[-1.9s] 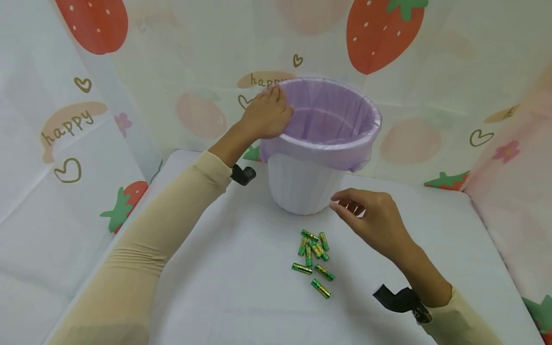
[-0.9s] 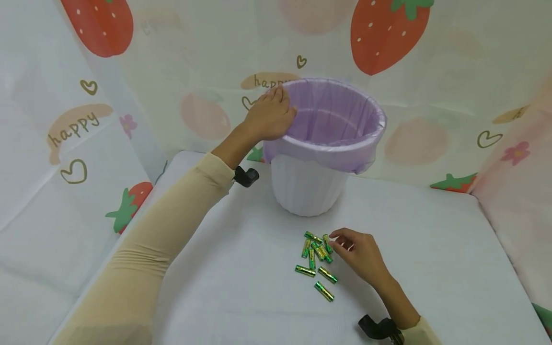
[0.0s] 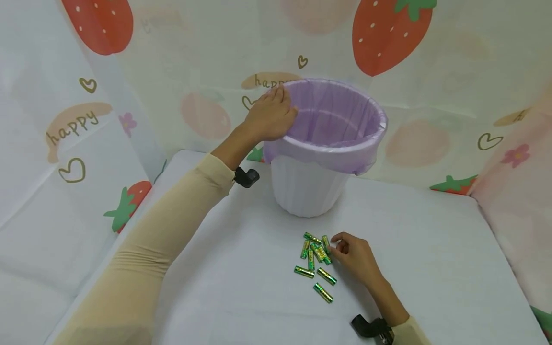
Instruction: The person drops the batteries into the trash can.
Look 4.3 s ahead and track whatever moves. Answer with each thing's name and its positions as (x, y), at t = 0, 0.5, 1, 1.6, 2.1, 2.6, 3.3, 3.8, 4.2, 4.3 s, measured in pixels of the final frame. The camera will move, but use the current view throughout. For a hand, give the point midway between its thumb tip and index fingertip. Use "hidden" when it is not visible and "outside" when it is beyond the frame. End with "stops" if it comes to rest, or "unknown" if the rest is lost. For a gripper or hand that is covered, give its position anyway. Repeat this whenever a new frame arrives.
green and gold battery: (326, 244) (329, 246) (331, 249) (332, 244) (337, 239) (341, 239) (348, 235) (352, 214) (358, 187) (358, 181)
right hand: (323, 241) (324, 246) (327, 248) (329, 242) (332, 236) (337, 234) (342, 229) (347, 209) (353, 181) (353, 175)

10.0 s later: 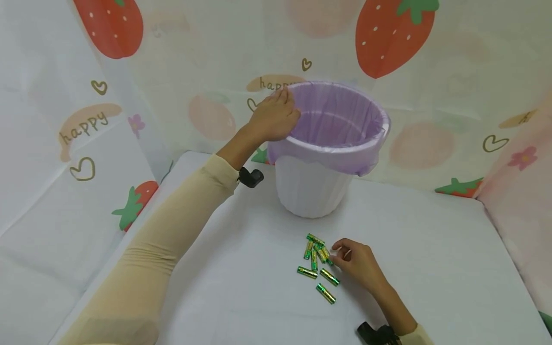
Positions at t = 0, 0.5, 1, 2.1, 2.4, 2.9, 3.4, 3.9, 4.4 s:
green and gold battery: (327, 256) (326, 254) (328, 256) (335, 245) (341, 238) (345, 227) (347, 199) (346, 166) (344, 123)
right hand: (324, 249) (323, 253) (325, 255) (332, 244) (338, 237) (343, 228) (347, 202) (347, 168) (346, 128)

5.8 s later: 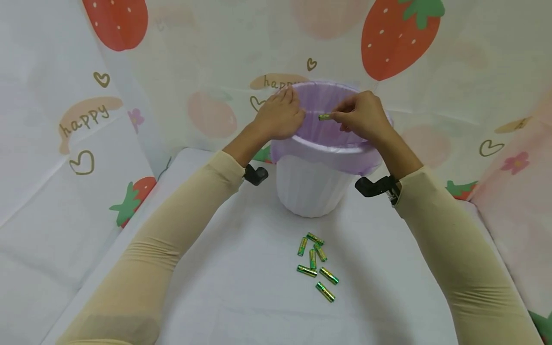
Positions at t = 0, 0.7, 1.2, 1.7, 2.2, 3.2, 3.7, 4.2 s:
right hand: (324, 120) (331, 113) (341, 128) (341, 169) (327, 207) (311, 252) (312, 256) (316, 253)

